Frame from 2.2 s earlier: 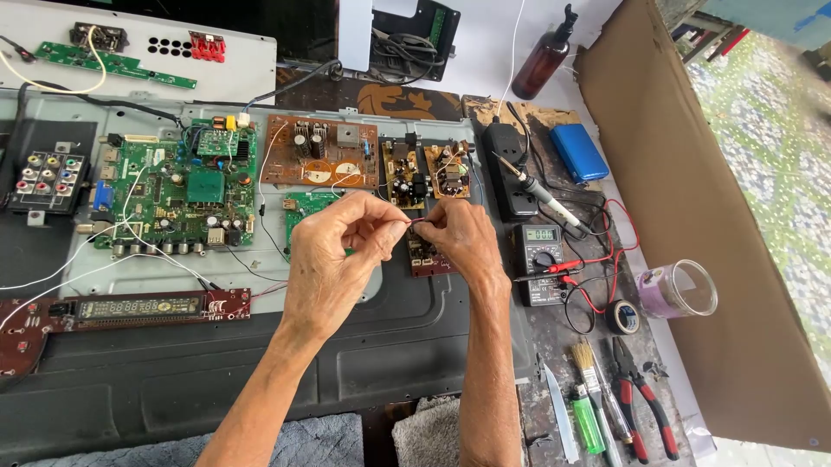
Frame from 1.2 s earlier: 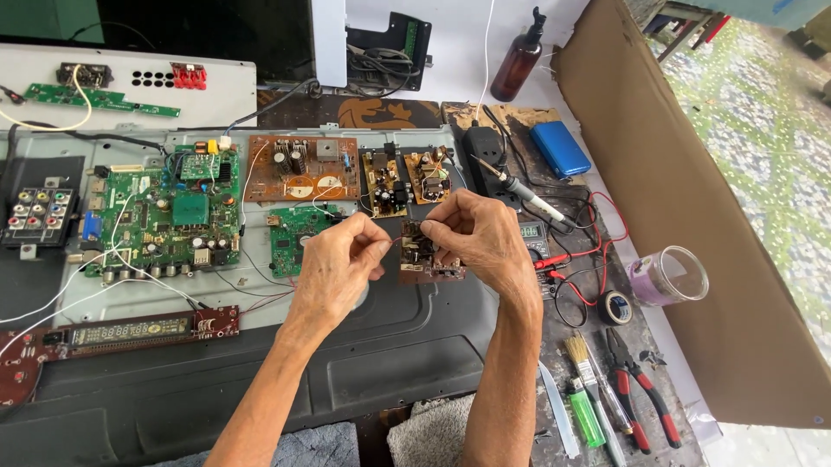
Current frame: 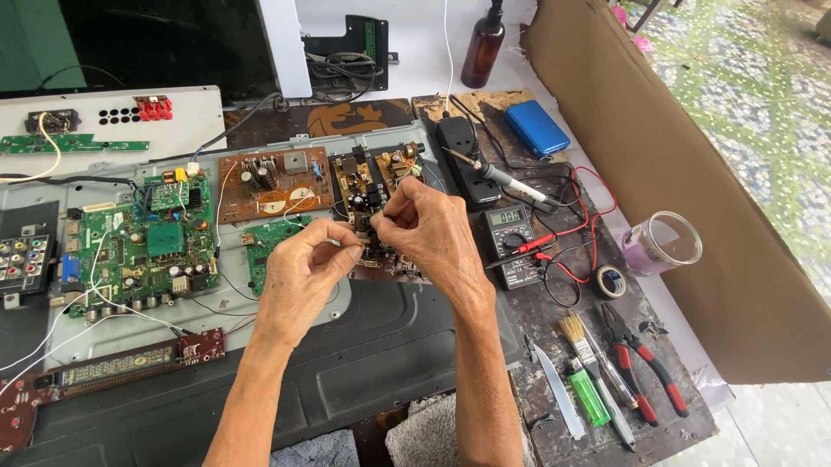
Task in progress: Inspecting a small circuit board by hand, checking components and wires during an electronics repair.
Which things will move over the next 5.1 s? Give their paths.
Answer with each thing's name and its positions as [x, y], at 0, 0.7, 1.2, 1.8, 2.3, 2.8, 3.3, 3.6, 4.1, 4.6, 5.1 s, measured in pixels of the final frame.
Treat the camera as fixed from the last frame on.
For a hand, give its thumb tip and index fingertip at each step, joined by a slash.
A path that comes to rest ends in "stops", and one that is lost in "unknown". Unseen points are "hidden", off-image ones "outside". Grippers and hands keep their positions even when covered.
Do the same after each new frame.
dark brown circuit board with capacitors: [386, 257] [387, 264] [390, 250] [385, 236] [386, 231] [391, 230] [386, 230] [385, 236] [384, 231] [382, 221] [392, 217]
thin red wire: [366, 240] [365, 244] [347, 244] [344, 236] [345, 235] [346, 236] [341, 233] [342, 232] [334, 227] [334, 228] [356, 242]
left hand: [356, 252]/[357, 249] [359, 255]/[361, 254] [344, 241]/[343, 237] [337, 238]/[339, 236] [340, 240]/[341, 236] [341, 236]/[342, 233] [333, 233]/[334, 231] [331, 232]/[331, 229] [325, 225]/[323, 219] [323, 225]/[321, 221] [350, 244]/[349, 240]
right hand: [380, 221]/[387, 218] [375, 234]/[378, 228] [449, 181]/[451, 182] [421, 211]/[439, 178] [420, 218]/[429, 192] [434, 210]/[433, 193] [429, 206]/[423, 194] [425, 208]/[424, 192] [418, 199]/[420, 184] [417, 198]/[426, 170] [428, 189]/[437, 166]

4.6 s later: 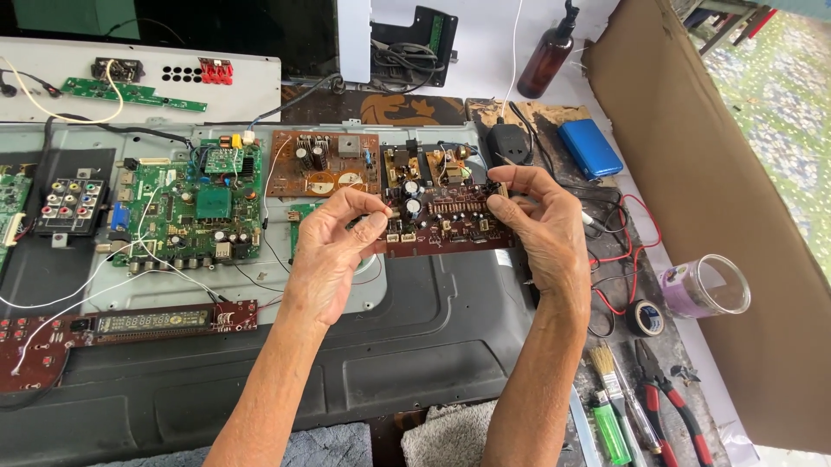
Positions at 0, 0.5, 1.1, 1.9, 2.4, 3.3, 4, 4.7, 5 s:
dark brown circuit board with capacitors: [444, 219] [455, 217] [461, 223] [460, 219] [463, 224] [485, 222] [479, 224] [473, 231] [471, 233]
thin red wire: [391, 218] [411, 236] [406, 230] [401, 221] [397, 281] [423, 243] [359, 326] [345, 351] [333, 378]
left hand: [380, 214]/[379, 209] [405, 238]/[404, 233] [399, 233]/[401, 228] [393, 220]/[394, 218] [402, 226]/[401, 223] [418, 252]/[420, 247] [403, 245]/[403, 235] [398, 244]/[403, 216] [400, 242]/[405, 211]
right hand: [481, 201]/[493, 174] [493, 194]/[505, 171] [501, 197]/[511, 176] [504, 187]/[512, 167] [494, 189]/[501, 168] [529, 177]/[527, 160] [524, 176]/[523, 161] [515, 175]/[518, 159] [515, 177]/[516, 162]

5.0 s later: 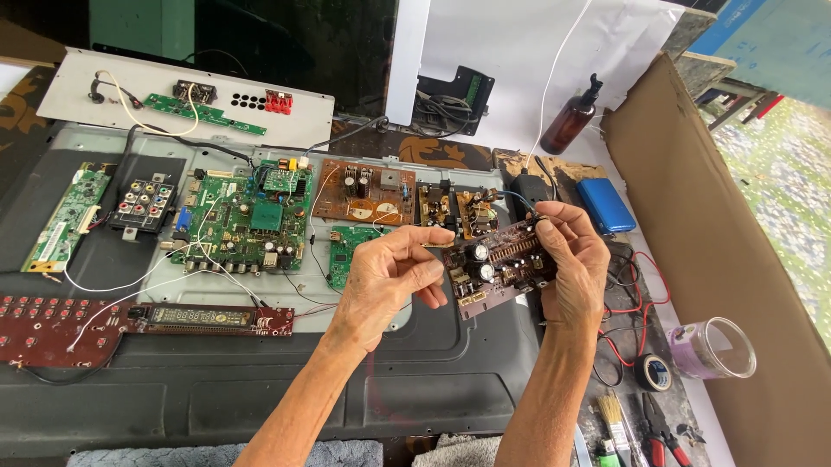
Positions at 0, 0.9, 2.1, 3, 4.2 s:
thin red wire: [371, 383] hidden [454, 256] [439, 249] hidden

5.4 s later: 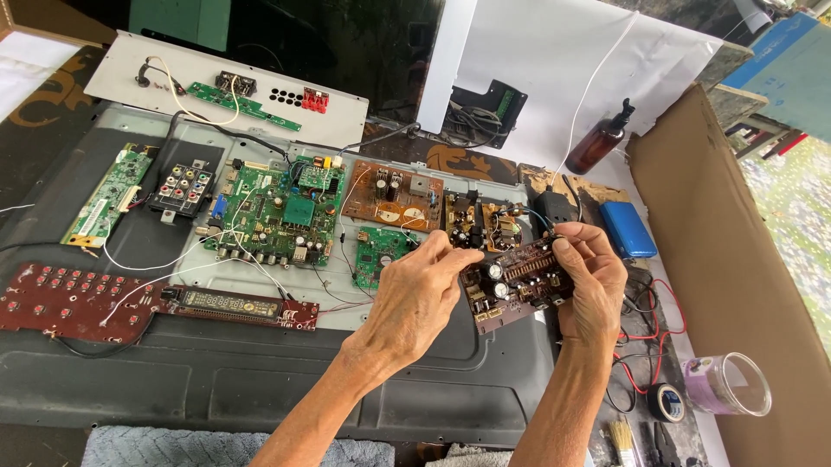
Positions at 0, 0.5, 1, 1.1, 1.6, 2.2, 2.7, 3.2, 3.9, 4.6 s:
thin red wire: hidden hidden hidden hidden hidden hidden hidden [464, 283] [448, 357] [467, 353]
left hand: [448, 274]/[480, 261] [447, 278]/[474, 266] [454, 274]/[464, 269] [450, 263]/[460, 268] [457, 265]/[461, 271] [458, 275]/[457, 280] [453, 276]/[457, 273] [458, 264]/[463, 263] [446, 321]/[449, 326] [433, 347]/[436, 354]
right hand: [560, 240]/[563, 231] [561, 239]/[566, 230] [557, 239]/[562, 229] [558, 239]/[564, 230] [561, 240]/[567, 231] [558, 242]/[565, 230] [562, 239]/[567, 230] [566, 240]/[572, 229] [576, 244]/[583, 235] [566, 241]/[574, 231]

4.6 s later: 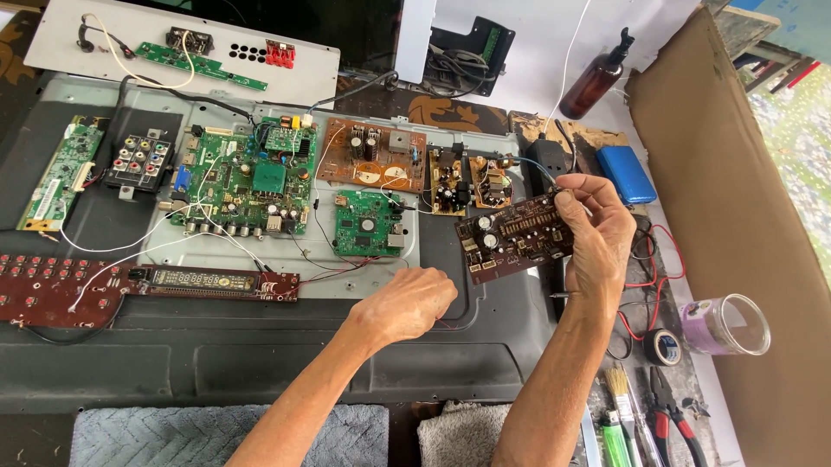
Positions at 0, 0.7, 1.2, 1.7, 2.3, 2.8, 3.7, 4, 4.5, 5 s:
thin red wire: [457, 315] [457, 234] [455, 239] [452, 237] [446, 237] [444, 227] [419, 282] [410, 302] [419, 298] [410, 297]
left hand: [422, 311]/[425, 319] [442, 236]/[448, 238] [435, 238]/[432, 249] [430, 236]/[425, 251] [425, 236]/[421, 250] [432, 239]/[441, 222] [435, 248]/[460, 223] [440, 252]/[469, 225] [443, 252]/[468, 218] [440, 252]/[470, 228]

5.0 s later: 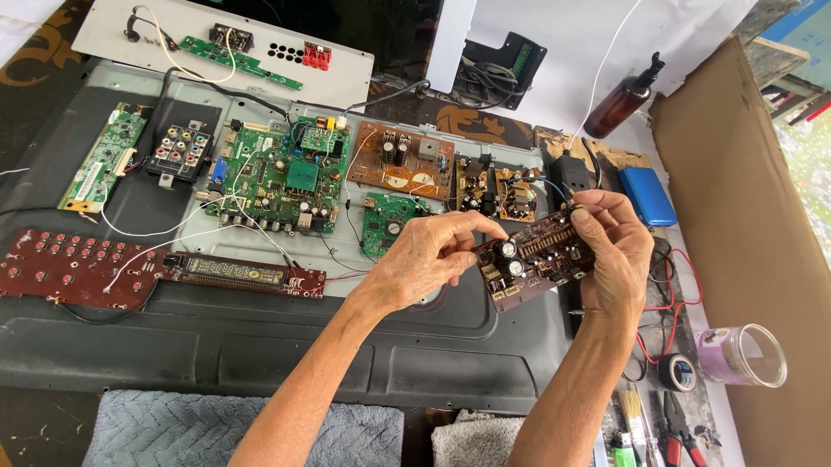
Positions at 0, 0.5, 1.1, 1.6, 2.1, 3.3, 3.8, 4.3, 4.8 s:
dark brown circuit board with capacitors: [535, 258] [535, 258] [530, 261] [530, 266] [539, 261] [548, 264] [550, 263] stops
thin red wire: [438, 301] [434, 294] [440, 305] [422, 314] [449, 322] [456, 313] [479, 277] hidden hidden
left hand: [470, 259]/[502, 238] [470, 257]/[486, 239] [478, 253]/[477, 254] [478, 254]/[477, 258] [485, 241]/[483, 248] [493, 247]/[492, 255] [493, 246]/[489, 257] [500, 258]/[498, 262] [501, 284]/[506, 252]
right hand: [573, 210]/[582, 199] [571, 209]/[580, 199] [565, 209]/[575, 197] [566, 212]/[578, 201] [579, 210]/[588, 199] [590, 211]/[597, 200] [598, 213]/[609, 206] stops

